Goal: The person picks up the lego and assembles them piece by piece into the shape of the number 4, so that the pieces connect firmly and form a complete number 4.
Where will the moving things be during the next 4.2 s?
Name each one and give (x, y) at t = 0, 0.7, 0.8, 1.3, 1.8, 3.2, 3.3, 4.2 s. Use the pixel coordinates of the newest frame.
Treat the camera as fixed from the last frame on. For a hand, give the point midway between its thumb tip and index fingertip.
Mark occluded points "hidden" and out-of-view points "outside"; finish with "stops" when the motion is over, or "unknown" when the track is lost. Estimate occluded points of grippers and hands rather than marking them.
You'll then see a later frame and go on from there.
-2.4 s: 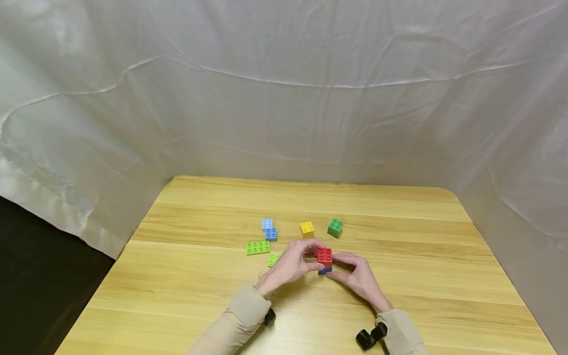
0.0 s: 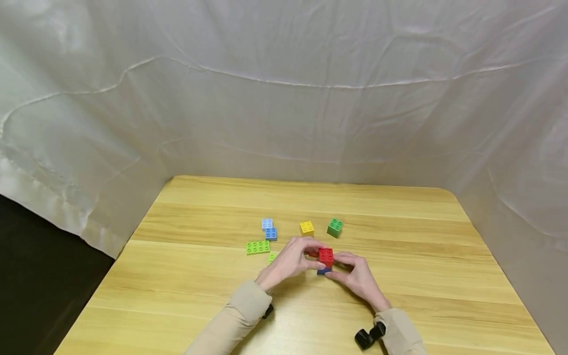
left hand: (329, 259) (329, 258) (329, 258) (330, 258) (329, 259) (329, 259) (329, 259) (282, 248)

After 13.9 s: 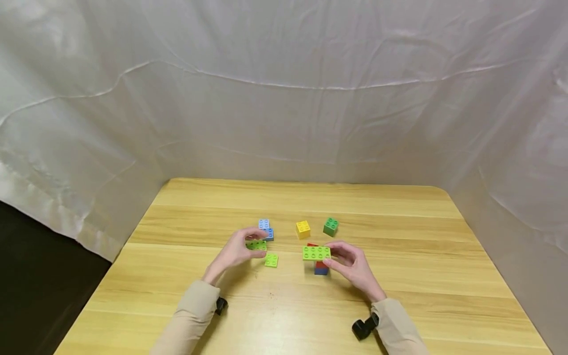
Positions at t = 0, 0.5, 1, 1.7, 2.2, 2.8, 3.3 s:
long lime green lego plate: (257, 246) (255, 246) (255, 247) (256, 247) (258, 247) (271, 240) (288, 243)
left hand: (269, 245) (257, 248) (257, 250) (256, 250) (258, 248) (271, 241) (289, 243)

